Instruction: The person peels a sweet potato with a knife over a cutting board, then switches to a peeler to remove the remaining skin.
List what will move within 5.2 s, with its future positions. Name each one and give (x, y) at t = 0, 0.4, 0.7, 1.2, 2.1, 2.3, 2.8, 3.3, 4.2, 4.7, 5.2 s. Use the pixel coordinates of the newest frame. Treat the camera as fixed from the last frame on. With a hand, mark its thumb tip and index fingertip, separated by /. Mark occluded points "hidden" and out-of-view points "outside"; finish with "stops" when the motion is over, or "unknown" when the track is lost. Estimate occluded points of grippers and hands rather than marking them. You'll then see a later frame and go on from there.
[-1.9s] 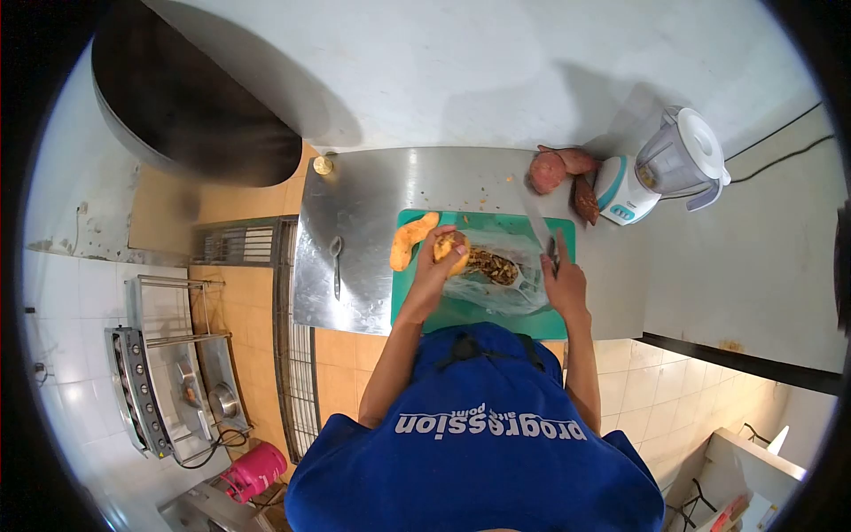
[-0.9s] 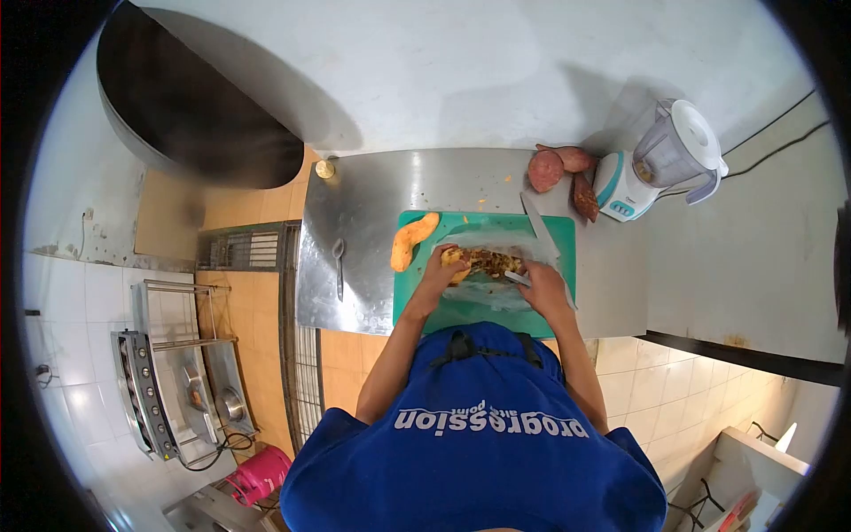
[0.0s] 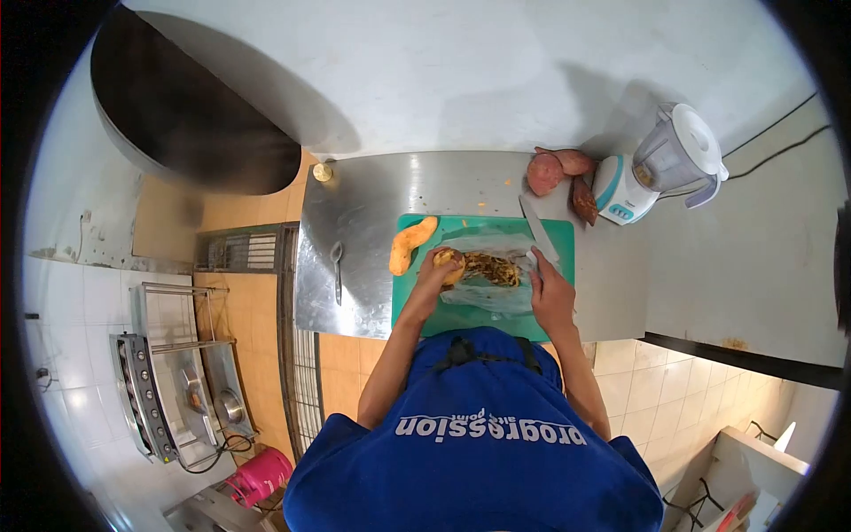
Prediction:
partly peeled sweet potato: (449, 266) (450, 267) (454, 268) (460, 263) (454, 259) (458, 259) (458, 255) (447, 266) (444, 245) (448, 251) (451, 255)
white Y-shaped peeler: (532, 261) (536, 270) (539, 271) (501, 266) (492, 270) (488, 273) (492, 272) (475, 273) (480, 271) (509, 260) (510, 255)
left hand: (457, 260)/(452, 246) (457, 261)/(452, 248) (459, 263)/(456, 249) (455, 250)/(465, 235) (443, 242)/(459, 232) (448, 242)/(457, 226) (450, 251)/(454, 239) (441, 247)/(451, 245) (429, 226)/(445, 223) (418, 224)/(445, 223) (424, 226)/(450, 230)
right hand: (531, 271)/(533, 250) (540, 280)/(543, 259) (537, 279)/(541, 256) (509, 276)/(499, 252) (495, 283)/(488, 252) (489, 284)/(483, 249) (494, 284)/(487, 251) (479, 285)/(470, 251) (486, 284)/(478, 250) (529, 254)/(500, 225) (529, 247)/(501, 226)

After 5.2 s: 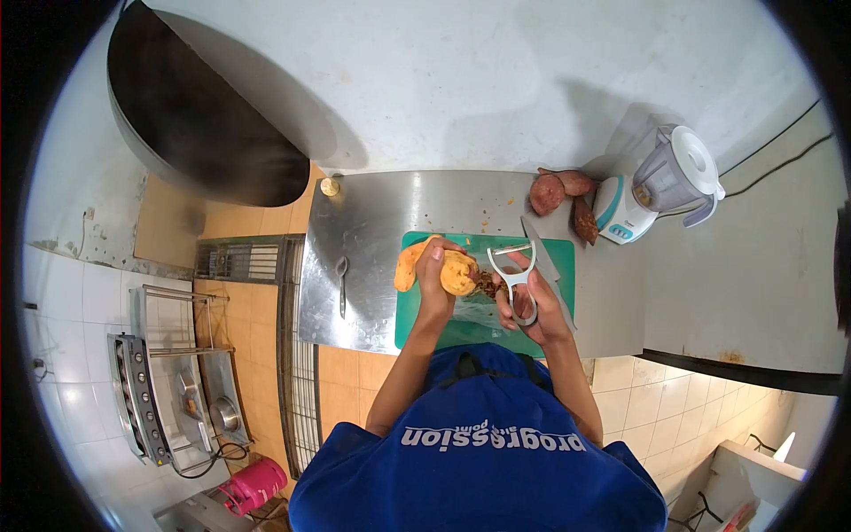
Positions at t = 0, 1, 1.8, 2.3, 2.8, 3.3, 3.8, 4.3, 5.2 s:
partly peeled sweet potato: (457, 273) (457, 273) (427, 259) (458, 271) (458, 271) (407, 239) (458, 262) (418, 244) (456, 260)
white Y-shaped peeler: (515, 274) (485, 286) (496, 292) (486, 284) (486, 284) (504, 289) (482, 275) (501, 284) (480, 273)
left hand: (433, 244)/(456, 248) (457, 246)/(462, 255) (401, 231)/(426, 236) (452, 237)/(464, 249) (448, 236)/(461, 246) (375, 209)/(400, 211) (447, 226)/(463, 241) (384, 210)/(412, 219) (449, 225)/(460, 242)
right hand: (533, 266)/(506, 246) (482, 298)/(477, 260) (494, 309)/(487, 274) (484, 299)/(478, 262) (484, 299)/(479, 261) (500, 308)/(495, 274) (483, 289)/(478, 251) (498, 299)/(496, 266) (480, 287)/(475, 252)

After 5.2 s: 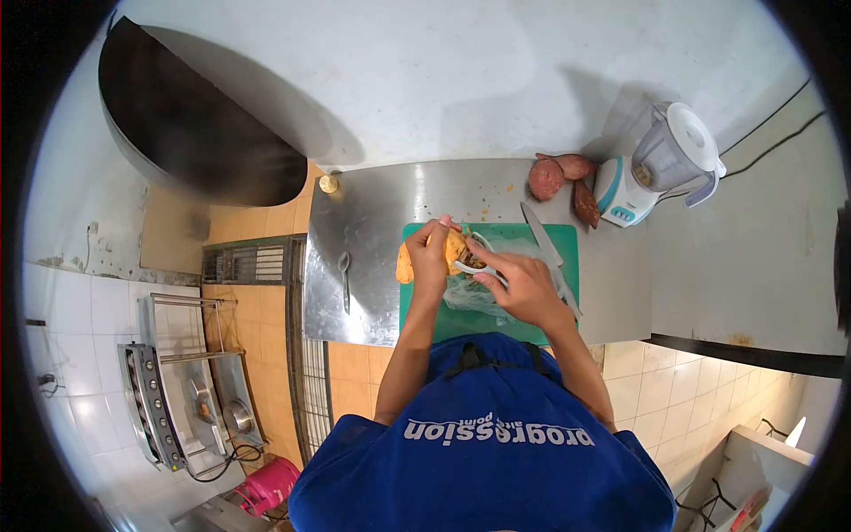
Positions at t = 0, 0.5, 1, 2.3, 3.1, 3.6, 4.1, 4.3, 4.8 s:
partly peeled sweet potato: (453, 249) (423, 237) (446, 246) hidden (416, 231) (449, 243) (426, 235) (443, 244) (453, 257)
white Y-shaped peeler: (477, 261) (504, 281) (474, 259) (480, 261) (488, 277) (477, 259) (477, 270) (492, 255) (512, 256)
left hand: (444, 214)/(457, 230) (395, 203)/(419, 212) (430, 208)/(447, 225) unknown
right hand: (478, 275)/(471, 239) (503, 296)/(495, 266) (477, 274)/(468, 240) (481, 272)/(479, 237) (490, 292)/(483, 266) (479, 269)/(475, 239) (482, 280)/(478, 249) (497, 256)/(484, 233) (531, 240)/(498, 234)

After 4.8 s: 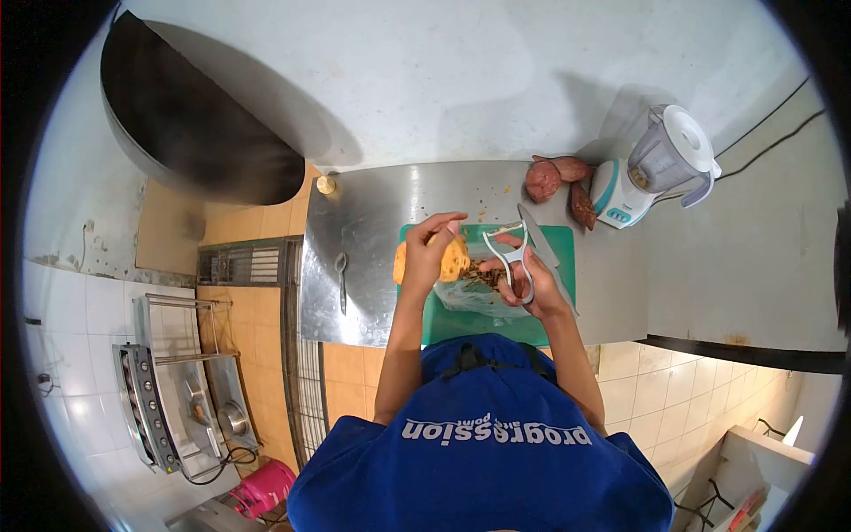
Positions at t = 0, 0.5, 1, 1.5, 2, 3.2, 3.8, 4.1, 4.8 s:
partly peeled sweet potato: (452, 257) (442, 262) (446, 268) (451, 272) (461, 296) (446, 246) (450, 251) stops
white Y-shaped peeler: (511, 255) (518, 262) (541, 282) (541, 284) (513, 272) (498, 263) stops
left hand: (451, 220)/(460, 218) (451, 227)/(454, 214) (456, 234)/(460, 224) (461, 237)/(465, 229) (487, 278)/(502, 250) (423, 210)/(443, 220) (430, 213)/(448, 223) stops
right hand: (530, 239)/(497, 234) (525, 271)/(528, 246) (537, 296)/(537, 270) (539, 284)/(541, 259) (523, 266)/(517, 240) (494, 270)/(502, 235) (493, 274)/(496, 249) (494, 273)/(496, 249) (491, 276)/(490, 242)

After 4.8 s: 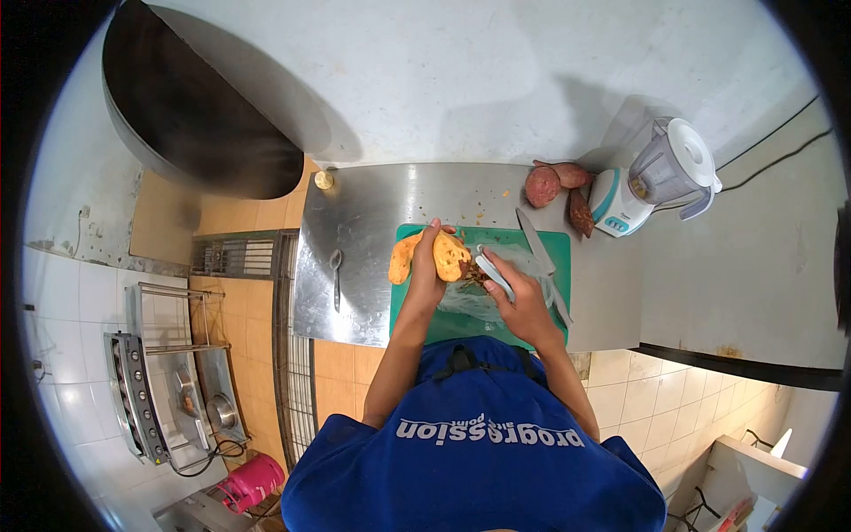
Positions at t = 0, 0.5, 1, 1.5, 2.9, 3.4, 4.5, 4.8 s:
white Y-shaped peeler: (493, 273) (486, 278) (474, 291) (478, 283) (482, 270) (475, 277) (480, 275) (493, 271)
left hand: (432, 216)/(450, 227) (435, 218)/(451, 228) (431, 214)/(435, 233) (446, 221)/(450, 238) (470, 251)/(457, 242) (459, 242)/(454, 238) (433, 230)/(449, 243) (430, 224)/(448, 232)
right hand: (488, 281)/(488, 247) (485, 287)/(482, 252) (480, 302)/(470, 274) (479, 297)/(471, 271) (489, 272)/(476, 261) (483, 283)/(475, 264) (480, 292)/(472, 262) (499, 287)/(487, 259)

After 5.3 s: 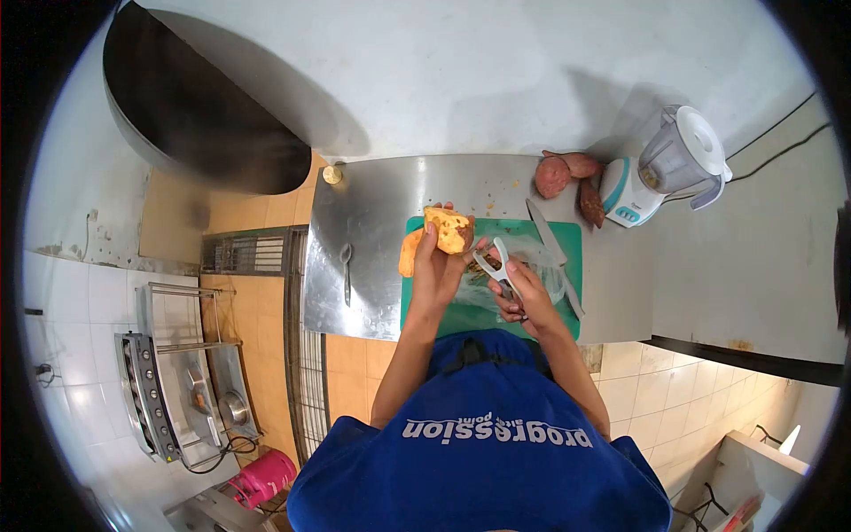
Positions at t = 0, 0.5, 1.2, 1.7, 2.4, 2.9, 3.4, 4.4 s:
partly peeled sweet potato: (449, 230) (457, 248) (467, 249) (459, 244) (440, 237) (453, 251) (453, 250) (458, 241)
white Y-shaped peeler: (499, 267) (496, 271) (499, 260) (489, 262) (496, 261) (487, 259) (475, 272) (472, 292)
left hand: (435, 221)/(444, 203) (467, 257)/(459, 220) (487, 273)/(479, 230) (450, 240)/(464, 219) (417, 207)/(446, 210) (448, 218)/(455, 239) (448, 216)/(458, 226) (443, 207)/(457, 220)
right hand: (510, 259)/(489, 250) (507, 267)/(491, 255) (510, 266)/(492, 259) (499, 275)/(489, 250) (502, 279)/(488, 253) (493, 275)/(482, 246) (482, 290)/(471, 260) (484, 305)/(473, 284)

